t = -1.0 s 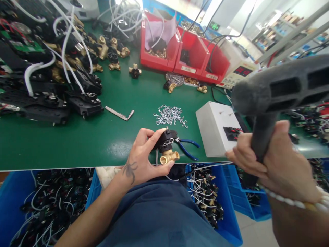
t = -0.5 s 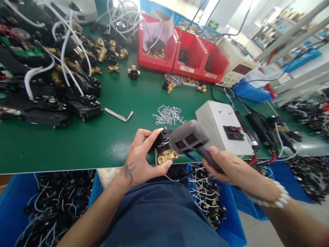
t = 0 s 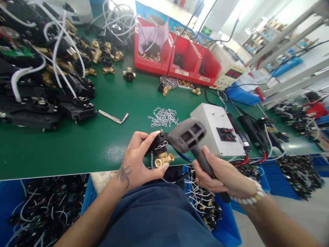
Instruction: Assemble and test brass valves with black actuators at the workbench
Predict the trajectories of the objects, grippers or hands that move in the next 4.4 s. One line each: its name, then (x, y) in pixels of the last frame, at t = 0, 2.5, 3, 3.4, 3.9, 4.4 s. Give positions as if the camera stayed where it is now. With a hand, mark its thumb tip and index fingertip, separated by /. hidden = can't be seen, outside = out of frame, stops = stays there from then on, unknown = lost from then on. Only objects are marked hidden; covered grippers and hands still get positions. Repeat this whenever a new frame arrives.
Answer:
black rubber mallet: (196, 151) hidden hidden hidden (173, 122) (165, 147)
left hand: (163, 160)/(161, 132) (165, 161)/(160, 131) (164, 161)/(161, 131) (164, 161)/(161, 131) (166, 161)/(163, 132) (167, 161)/(165, 156)

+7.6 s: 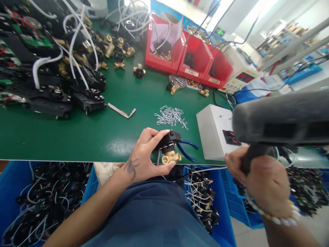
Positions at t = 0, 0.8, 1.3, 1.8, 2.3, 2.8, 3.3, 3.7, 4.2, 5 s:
black rubber mallet: (265, 141) (134, 92) stops
blue-handled cutting pliers: (185, 148) (185, 148) (185, 149) (246, 150) (193, 152) (285, 146) (190, 152) (189, 152) (266, 135) (270, 147)
right hand: (231, 154)/(226, 172) (158, 93)/(154, 91) (182, 154)/(185, 145) (207, 157)/(205, 147) (203, 153)/(200, 147) (225, 144)/(225, 136) (207, 151)/(202, 147) (202, 152)/(197, 150) (219, 141)/(220, 136) (215, 143)/(214, 136)

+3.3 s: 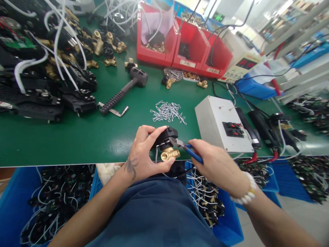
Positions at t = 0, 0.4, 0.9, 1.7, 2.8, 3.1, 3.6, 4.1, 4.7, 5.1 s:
blue-handled cutting pliers: (186, 148) (186, 148) (268, 125) (272, 138) (198, 142) (245, 134) (185, 147) (235, 135) (183, 151) (181, 151)
left hand: (169, 154)/(167, 127) (169, 154)/(167, 127) (170, 155)/(166, 127) (170, 155)/(167, 128) (170, 156)/(167, 128) (170, 155)/(167, 128) (169, 155)/(167, 128) (169, 155)/(167, 129) (169, 155)/(159, 144) (168, 155)/(159, 145)
right hand: (206, 146)/(200, 142) (201, 147)/(194, 145) (217, 134)/(217, 129) (213, 137)/(211, 129) (206, 142)/(201, 141) (207, 138)/(204, 135) (199, 145)/(193, 143) (204, 140)/(199, 137) (172, 163)/(162, 138) (174, 158)/(167, 138)

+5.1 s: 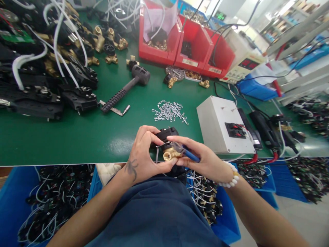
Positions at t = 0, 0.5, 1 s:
blue-handled cutting pliers: (185, 152) (235, 142) (186, 147)
right hand: (177, 158)/(170, 138) (211, 141)/(207, 136) (203, 145)/(196, 144)

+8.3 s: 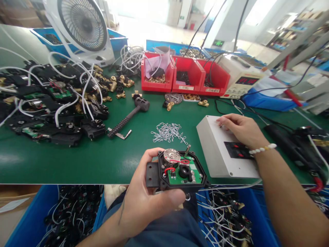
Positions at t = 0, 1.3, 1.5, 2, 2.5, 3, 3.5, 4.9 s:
brass valve with black actuator: (177, 174) (170, 163) (170, 163) (171, 163) (171, 161) (170, 160) (172, 158) (171, 164)
left hand: (187, 188)/(168, 154) (158, 151)/(167, 149) (157, 150)/(166, 149) (157, 150)/(168, 149) (160, 150)/(165, 147) (155, 151)/(160, 140) (165, 157)/(159, 140) (178, 168)/(160, 146)
right hand: (219, 120)/(218, 124) (220, 117)/(220, 125) (220, 117)/(220, 125) (217, 115)/(220, 125) (219, 115)/(220, 125) (223, 114)/(221, 126) (222, 114)/(221, 126) (219, 114)/(221, 126)

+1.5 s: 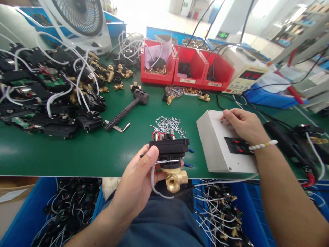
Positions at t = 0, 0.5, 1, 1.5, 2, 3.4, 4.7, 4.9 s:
left hand: (157, 143)/(166, 143) (157, 143)/(168, 142) (160, 144)/(165, 141) (155, 144)/(159, 134) (165, 150)/(158, 133) (178, 162)/(160, 140) (162, 150)/(156, 136) (163, 151)/(156, 136)

